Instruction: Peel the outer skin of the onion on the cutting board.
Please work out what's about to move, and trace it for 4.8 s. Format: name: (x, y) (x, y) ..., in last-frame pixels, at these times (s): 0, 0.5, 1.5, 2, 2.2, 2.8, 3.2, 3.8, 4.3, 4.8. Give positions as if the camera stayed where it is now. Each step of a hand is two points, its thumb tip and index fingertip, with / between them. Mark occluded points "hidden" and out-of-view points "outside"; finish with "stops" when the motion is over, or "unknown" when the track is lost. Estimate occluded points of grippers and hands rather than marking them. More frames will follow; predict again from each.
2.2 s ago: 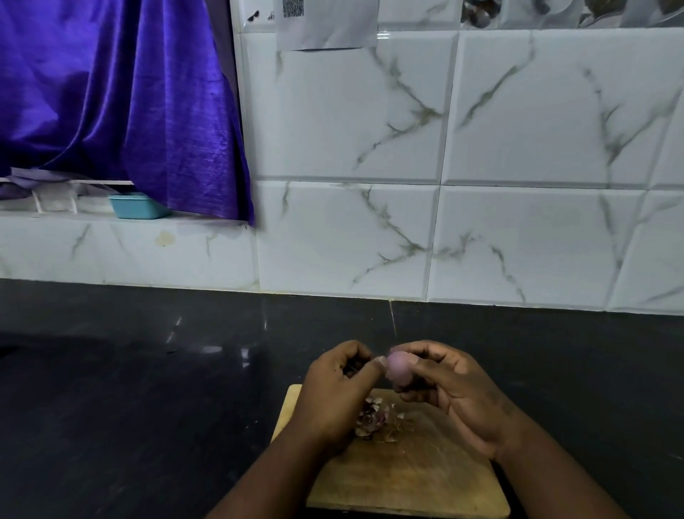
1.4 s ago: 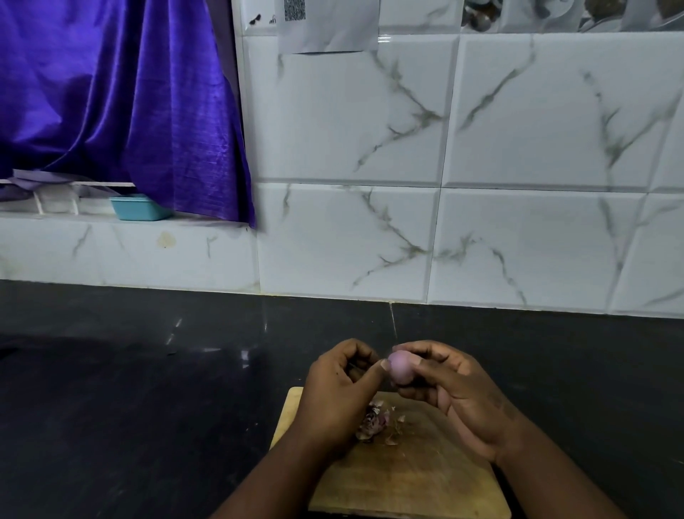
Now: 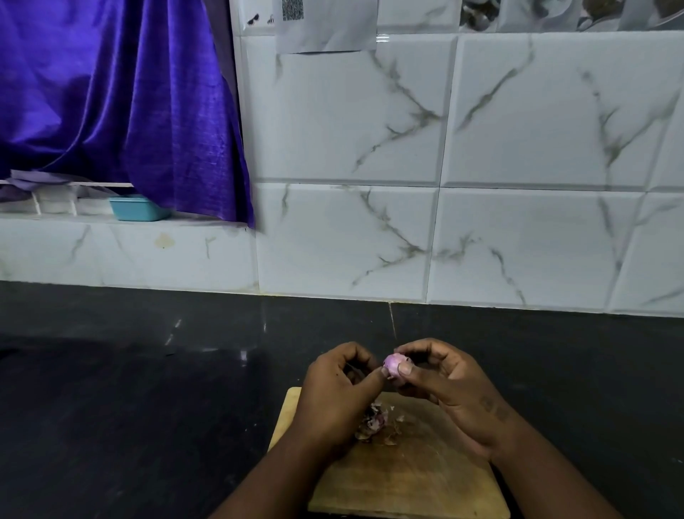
left hand: (392, 366)/(383, 375) (374, 368)/(372, 376) (387, 367)/(389, 361) (389, 362)/(384, 366) (389, 367)/(385, 373) (391, 365)/(386, 379) (391, 362)/(387, 374) (374, 368)/(385, 371) (372, 363)/(381, 369) (380, 365)/(376, 373)
right hand: (399, 366)/(395, 353) (416, 357)/(396, 352) (408, 370)/(392, 355) (398, 385)/(395, 357) (399, 381)/(393, 358) (397, 375)/(390, 357) (399, 377)/(390, 356) (397, 374)/(390, 353) (399, 384)/(394, 357) (394, 390)/(392, 359)

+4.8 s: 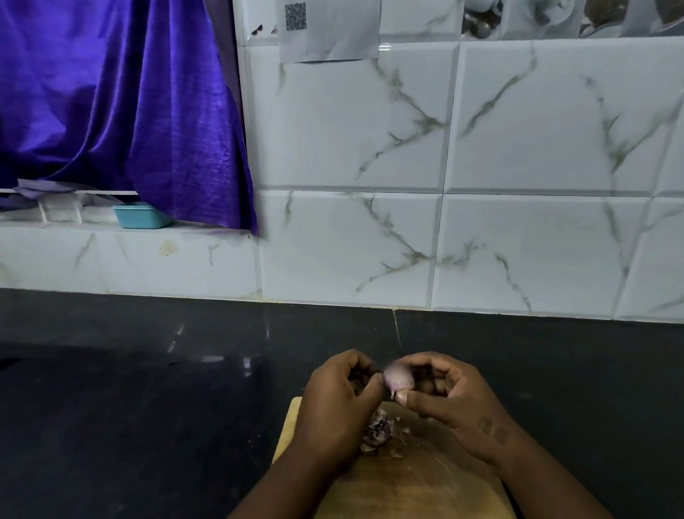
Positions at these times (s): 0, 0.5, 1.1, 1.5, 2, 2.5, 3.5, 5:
small purple onion: (399, 379) (401, 375) (399, 377) (406, 369) stops
left hand: (385, 374)/(382, 383) (389, 368)/(388, 378) (380, 371)/(381, 383) (372, 372)/(370, 386) (377, 392)/(362, 413) (380, 372)/(380, 379) (395, 377)/(390, 378) (397, 371)/(392, 377)
right hand: (400, 400)/(398, 369) (401, 394)/(398, 364) (398, 394)/(396, 362) (415, 381)/(402, 357) (417, 370)/(400, 357) (408, 381)/(399, 362) (406, 377)/(397, 363) (410, 381)/(396, 364)

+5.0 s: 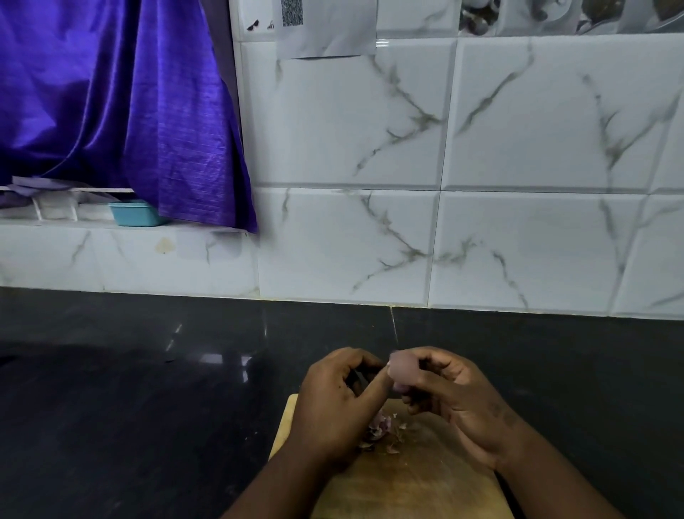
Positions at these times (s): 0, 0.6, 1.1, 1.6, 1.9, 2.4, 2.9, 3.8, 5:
left hand: (393, 367)/(389, 374) (382, 367)/(382, 372) (379, 364)/(381, 373) (374, 366)/(379, 378) (384, 367)/(386, 371) (373, 365)/(372, 378) (368, 393)/(376, 397) (393, 368)/(389, 374) (368, 367)/(366, 377)

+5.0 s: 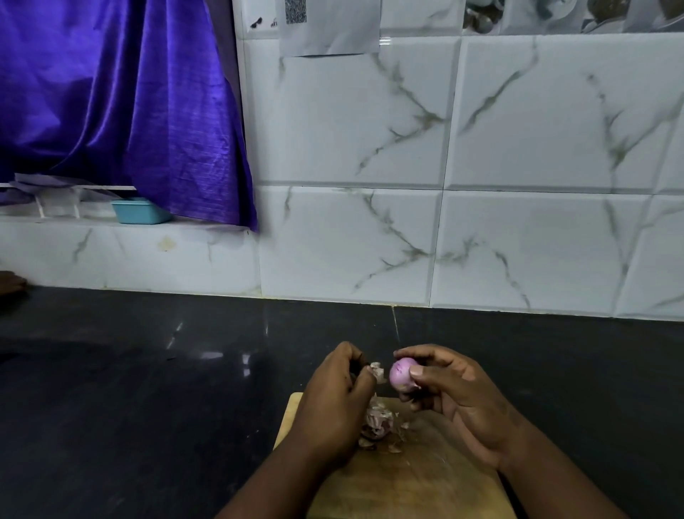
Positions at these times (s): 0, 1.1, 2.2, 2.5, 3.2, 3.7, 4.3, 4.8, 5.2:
left hand: (370, 366)/(368, 377) (398, 375)/(396, 352) (390, 376)/(391, 367) (381, 369)/(388, 367) (370, 375)/(377, 373) (377, 365)/(389, 357) (379, 360)/(390, 355) (379, 366)/(383, 368) (370, 361)/(377, 365)
right hand: (407, 371)/(396, 355) (408, 386)/(405, 352) (398, 392)/(397, 352) (398, 390)/(395, 350) (386, 391)/(382, 355) (404, 371)/(401, 341) (395, 385)/(399, 346) (392, 395)/(393, 352) (394, 389)/(393, 346)

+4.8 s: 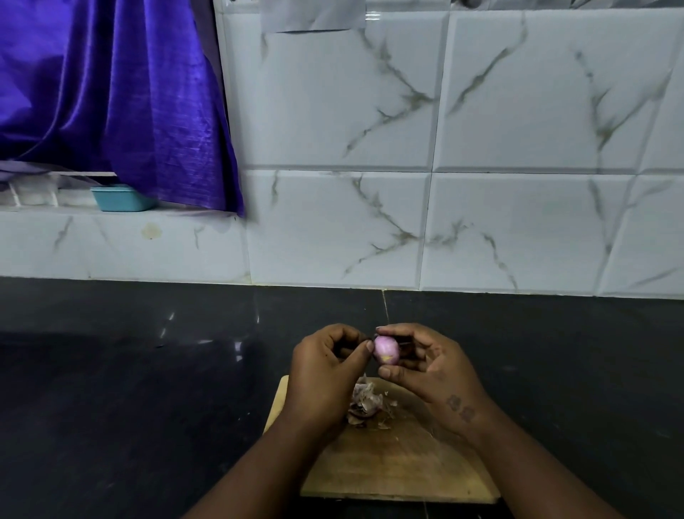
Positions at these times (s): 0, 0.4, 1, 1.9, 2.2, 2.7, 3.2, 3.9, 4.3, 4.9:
left hand: (368, 346)/(371, 348) (359, 342)/(366, 346) (359, 364)/(368, 373) (365, 349)/(373, 342) (376, 345)/(375, 348) (371, 343)/(376, 349) (360, 340)/(371, 346) (368, 345)/(372, 345) (364, 342)/(366, 346) (365, 359)/(362, 371)
right hand: (381, 375)/(381, 332) (382, 368)/(381, 327) (389, 360)/(387, 322) (387, 369)/(383, 329) (387, 370)/(384, 328) (385, 369)/(383, 327) (383, 364)/(383, 324) (382, 367)/(380, 327) (383, 366)/(381, 328) (389, 361)/(384, 325)

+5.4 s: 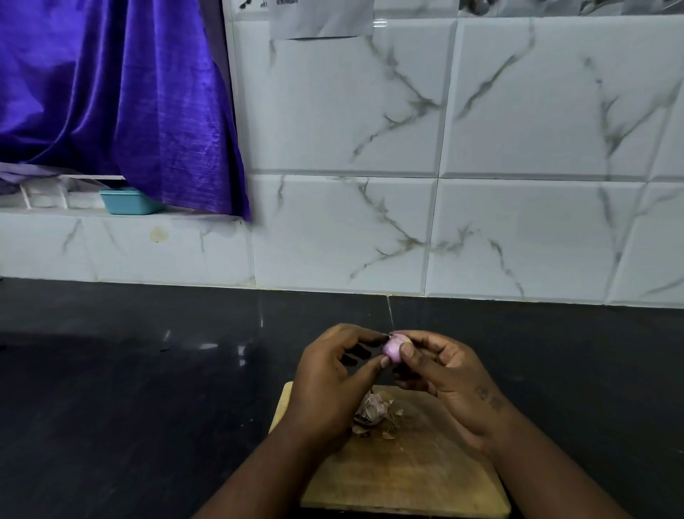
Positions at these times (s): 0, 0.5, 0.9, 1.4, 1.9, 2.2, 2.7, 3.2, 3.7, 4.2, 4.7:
left hand: (385, 359)/(387, 338) (385, 363)/(382, 355) (380, 367)/(379, 366) (381, 359)/(383, 356) (383, 358)/(384, 356) (380, 355)/(386, 357) (383, 352)/(389, 337) (391, 365)/(389, 349) (390, 375)/(389, 365) (396, 370)/(392, 349) (395, 379)/(389, 372)
right hand: (405, 351)/(393, 336) (395, 367)/(392, 339) (395, 371)/(389, 342) (396, 364)/(389, 342) (393, 363)/(392, 341) (398, 362)/(390, 342) (408, 345)/(392, 334) (408, 350)/(394, 337) (406, 363)/(393, 345) (399, 356)/(398, 337) (396, 361)/(396, 342)

